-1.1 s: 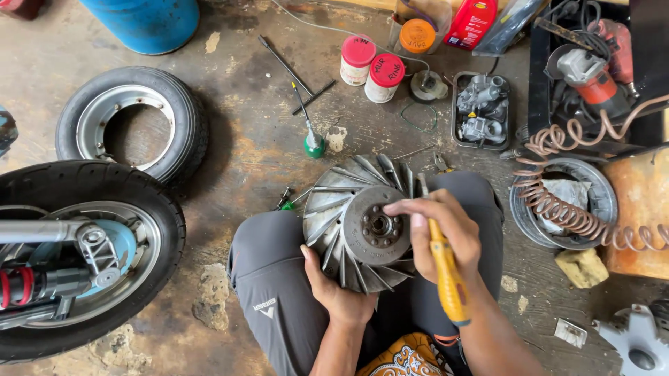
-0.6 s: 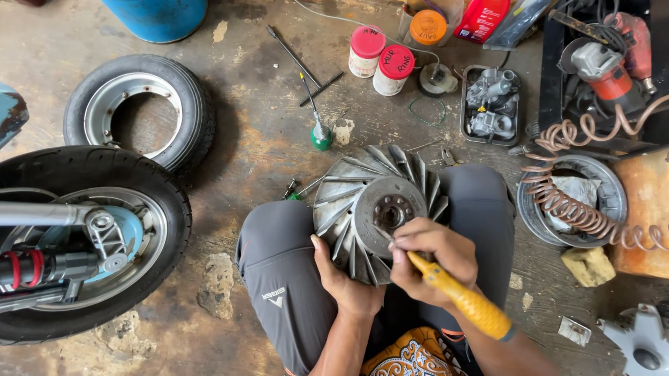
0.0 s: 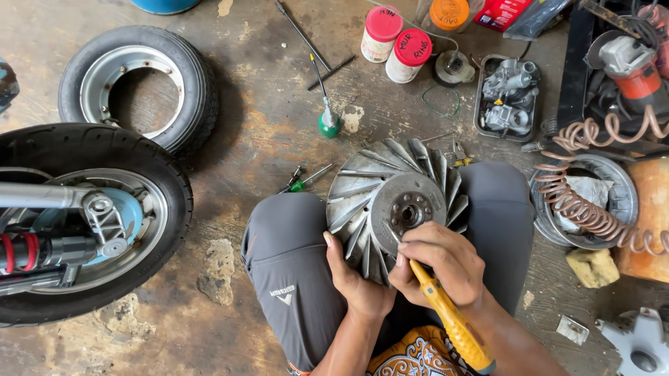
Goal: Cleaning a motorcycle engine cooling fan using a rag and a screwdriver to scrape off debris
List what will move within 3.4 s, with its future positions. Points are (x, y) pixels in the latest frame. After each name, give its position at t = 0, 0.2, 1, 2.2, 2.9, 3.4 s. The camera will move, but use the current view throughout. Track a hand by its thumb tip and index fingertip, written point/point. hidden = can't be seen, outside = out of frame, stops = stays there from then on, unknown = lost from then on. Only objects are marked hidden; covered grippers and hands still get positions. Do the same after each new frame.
yellow-handled screwdriver: (445, 307) (449, 308) (454, 303) (445, 306) (449, 305) (469, 292)
right hand: (400, 252)/(405, 246) (402, 254)/(408, 247) (403, 253)/(407, 243) (398, 251)/(404, 244) (399, 253)/(406, 245) (428, 245)/(441, 235)

